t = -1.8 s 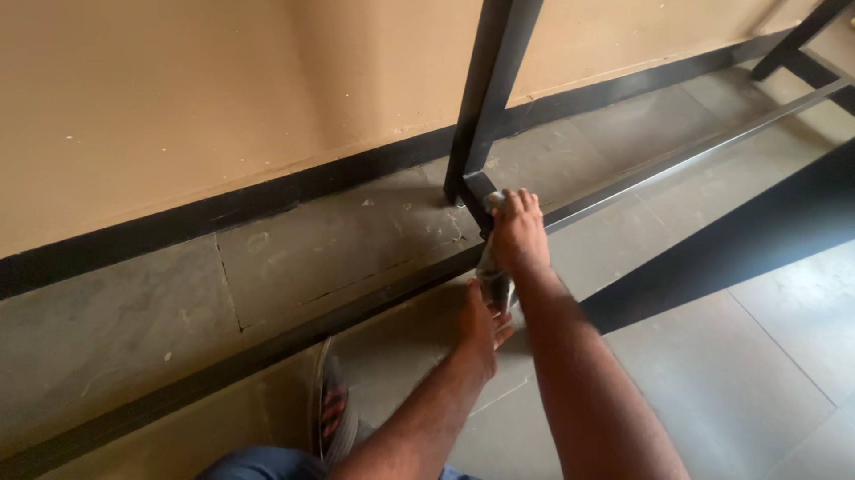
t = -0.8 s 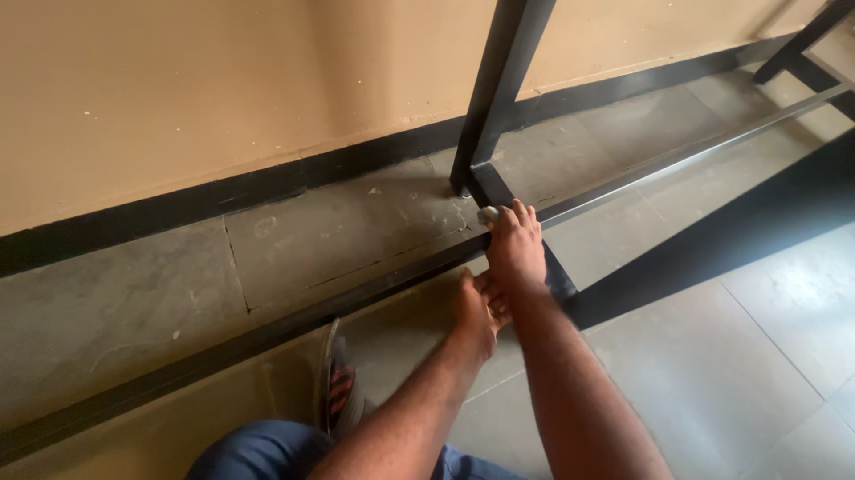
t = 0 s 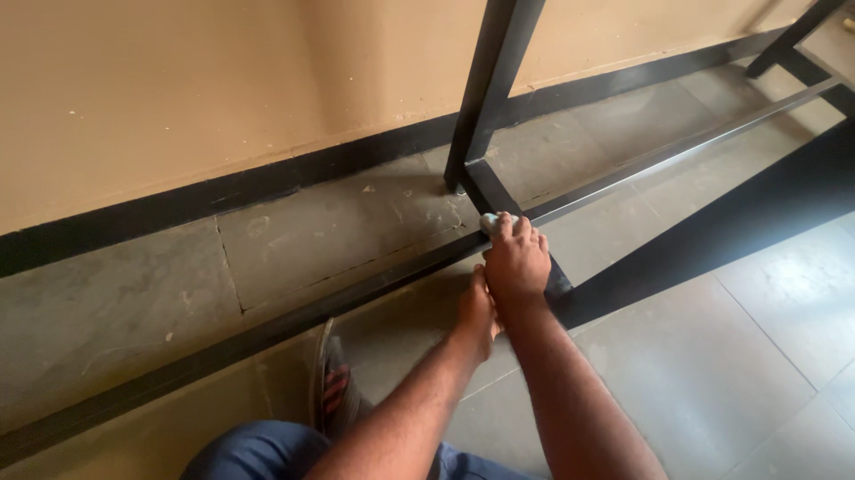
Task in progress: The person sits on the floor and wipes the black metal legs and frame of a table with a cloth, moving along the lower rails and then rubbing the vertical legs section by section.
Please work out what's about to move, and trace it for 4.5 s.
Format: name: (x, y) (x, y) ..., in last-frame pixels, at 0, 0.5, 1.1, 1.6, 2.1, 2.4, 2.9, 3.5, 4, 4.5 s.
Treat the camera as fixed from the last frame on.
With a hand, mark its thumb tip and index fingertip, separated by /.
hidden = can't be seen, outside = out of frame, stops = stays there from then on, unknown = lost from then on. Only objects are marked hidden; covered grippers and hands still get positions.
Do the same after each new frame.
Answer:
blue and beige patterned cloth: (493, 224) (506, 277) (527, 265) (706, 288) (653, 295) (624, 299) (698, 265) (705, 284) (694, 305) (783, 249)
left hand: (478, 267)/(510, 269) (507, 293)/(528, 298) (495, 277)/(541, 278) (692, 356)/(679, 274) outside/(828, 98) outside/(772, 124) (816, 71)/(804, 113) (787, 67)/(785, 114) (772, 68)/(769, 135) (769, 62)/(745, 141)
right hand: (490, 252)/(505, 216) (523, 284)/(547, 267) (520, 286)/(539, 277) (742, 303)/(775, 275) (716, 263)/(698, 231) (694, 253)/(671, 226) (714, 254)/(738, 237) (734, 244)/(747, 231) (783, 219)/(803, 207) (843, 199)/outside

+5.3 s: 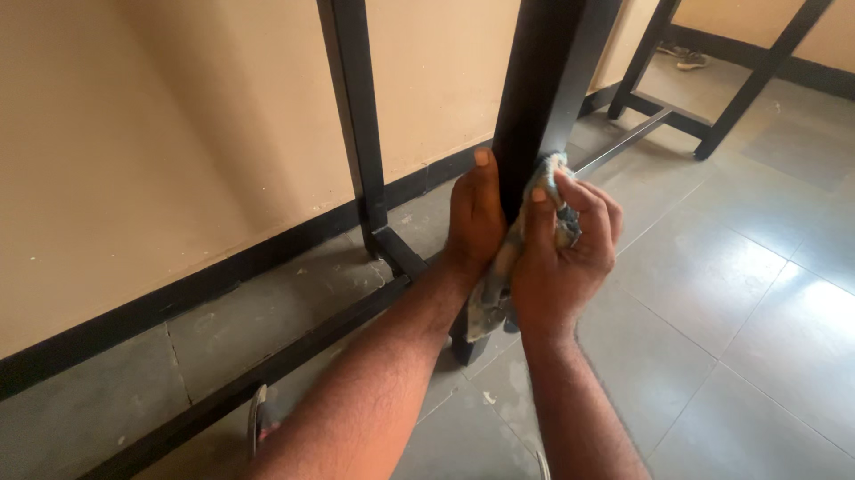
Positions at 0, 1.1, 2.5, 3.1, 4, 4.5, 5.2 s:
blue and beige patterned cloth: (518, 243) (549, 185) (595, 118) (555, 225) (534, 146) (491, 250) (475, 263)
left hand: (479, 155)/(523, 180) (483, 153)/(522, 180) (482, 157)/(521, 188) (477, 159)/(520, 187) (479, 187)/(521, 189) (465, 323)/(471, 298) (465, 252)/(466, 233)
right hand: (546, 186)/(559, 172) (597, 70)/(603, 64) outside (514, 121)/(520, 106) (528, 93)/(530, 89) (475, 254)/(472, 253) (561, 256)/(538, 219)

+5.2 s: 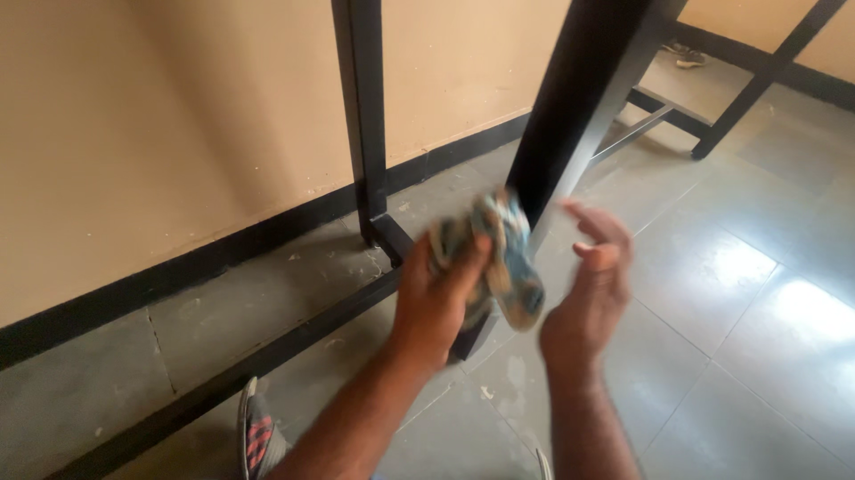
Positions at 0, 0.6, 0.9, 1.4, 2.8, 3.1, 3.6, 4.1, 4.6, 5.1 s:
blue and beige patterned cloth: (492, 256) (491, 257) (479, 293) (482, 306) (550, 222) (556, 219) (554, 189) outside outside outside
left hand: (484, 245)/(481, 224) (536, 253)/(507, 227) (517, 242)/(501, 236) (495, 193)/(520, 191) (568, 25)/(543, 34) outside outside/(599, 21) outside outside outside
right hand: (594, 252)/(563, 212) (612, 235)/(528, 201) (639, 240)/(539, 191) (622, 231)/(532, 190) (529, 234)/(546, 200) (531, 232)/(554, 199) (536, 221)/(561, 179) (666, 4)/outside outside outside

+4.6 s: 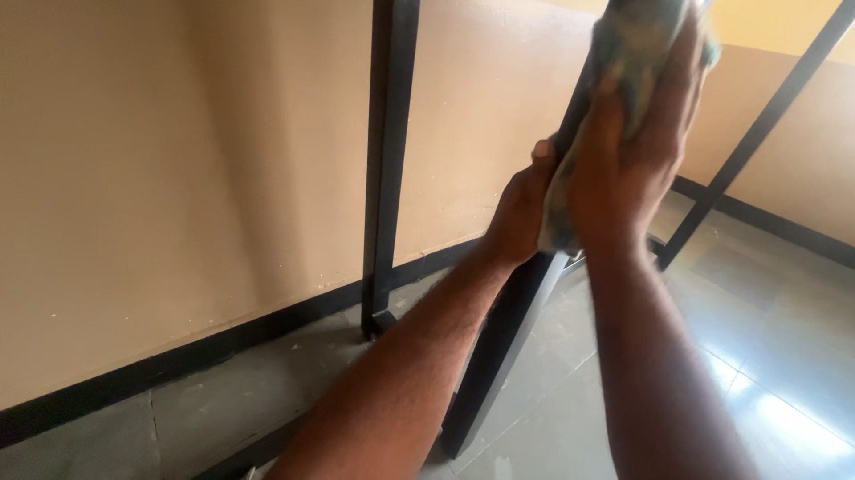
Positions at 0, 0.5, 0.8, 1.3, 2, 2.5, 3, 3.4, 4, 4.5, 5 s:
blue and beige patterned cloth: (625, 80) (639, 94) (638, 109) (620, 115) (552, 261) (514, 333) (492, 383) (478, 425) (461, 440) (522, 343) (483, 388)
left hand: (538, 148)/(593, 164) (544, 151)/(585, 173) (548, 154)/(594, 175) (503, 184)/(535, 187) (547, 238)/(560, 224) (503, 309)/(520, 301) (481, 363)/(495, 348) (473, 408)/(466, 379) (454, 402)/(452, 420) (485, 320)/(480, 298) (455, 364)/(465, 368)
right hand: (617, 110)/(675, 51) outside (632, 31)/outside (573, 126)/(676, 93) (507, 259)/(586, 238) (477, 337)/(548, 312) (463, 393)/(517, 357) (458, 419)/(492, 393) (444, 418)/(451, 418) (495, 356)/(512, 323) (465, 389)/(497, 365)

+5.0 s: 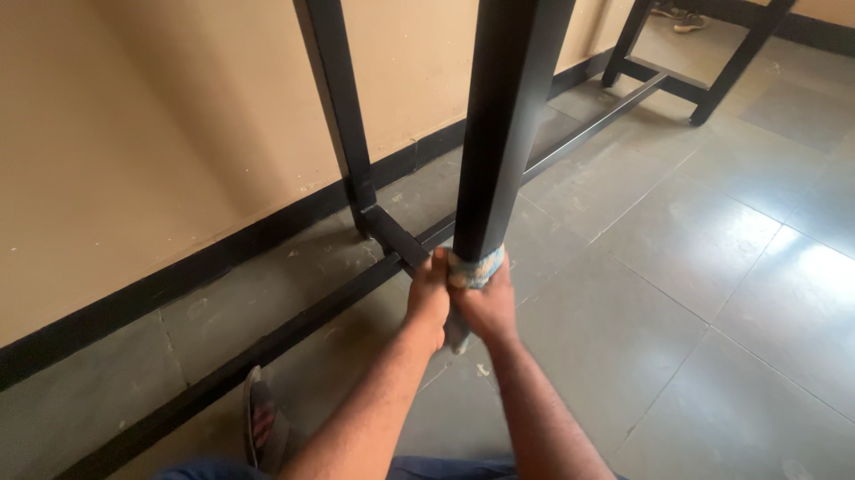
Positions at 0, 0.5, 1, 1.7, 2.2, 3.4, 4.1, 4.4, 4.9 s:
blue and beige patterned cloth: (472, 273) (435, 230) (457, 53) (469, 61) (454, 257) (472, 209) (484, 146) (470, 255) (458, 314)
left hand: (436, 252)/(453, 255) (396, 233)/(409, 208) (484, 36)/(478, 68) (418, 27)/(471, 13) (435, 202)/(468, 208) (509, 213)/(449, 152) (524, 154)/(438, 91) (499, 256)/(437, 212) (480, 308)/(445, 261)
right hand: (449, 277)/(487, 248) (422, 236)/(416, 243) (567, 172)/(514, 167) (556, 192)/(506, 176) (549, 199)/(517, 183) (556, 201)/(502, 178) (581, 206)/(492, 179) (587, 205)/(519, 187) (567, 200)/(511, 188)

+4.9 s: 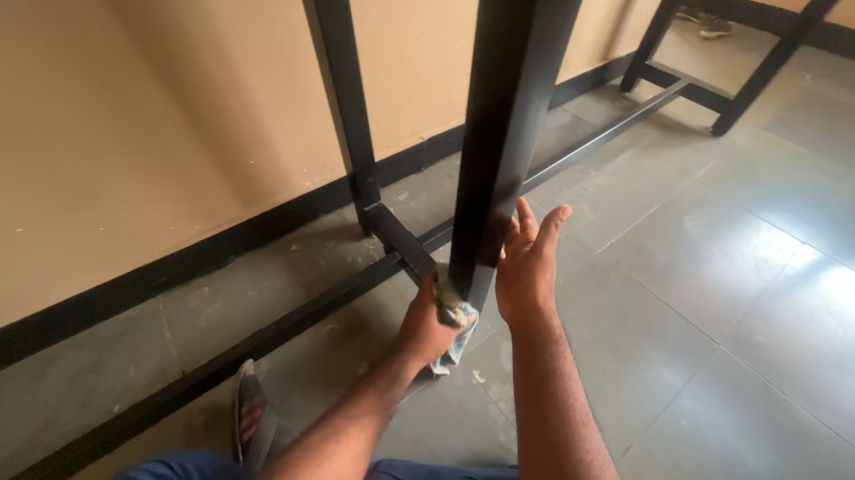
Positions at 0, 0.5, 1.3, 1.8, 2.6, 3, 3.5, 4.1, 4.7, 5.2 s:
blue and beige patterned cloth: (454, 320) (508, 92) (497, 173) (474, 221) (461, 290) (481, 213) (493, 228) (501, 250) (507, 244) (541, 220)
left hand: (477, 316)/(444, 266) (551, 72)/outside (535, 161)/(515, 142) (509, 14)/(478, 13) (515, 40)/(504, 48) (511, 48)/(505, 48) (514, 60)/(504, 67) (518, 58)/(507, 62) (522, 66)/(515, 66) (510, 79)/(512, 65)
right hand: (568, 211)/(514, 196) (565, 203)/(497, 183) (511, 204)/(526, 149) (498, 196)/(497, 172) (486, 225)/(471, 224) (483, 216)/(489, 194) (511, 212)/(496, 201) (506, 215)/(502, 198) (498, 243)/(494, 222) (542, 143)/(521, 128)

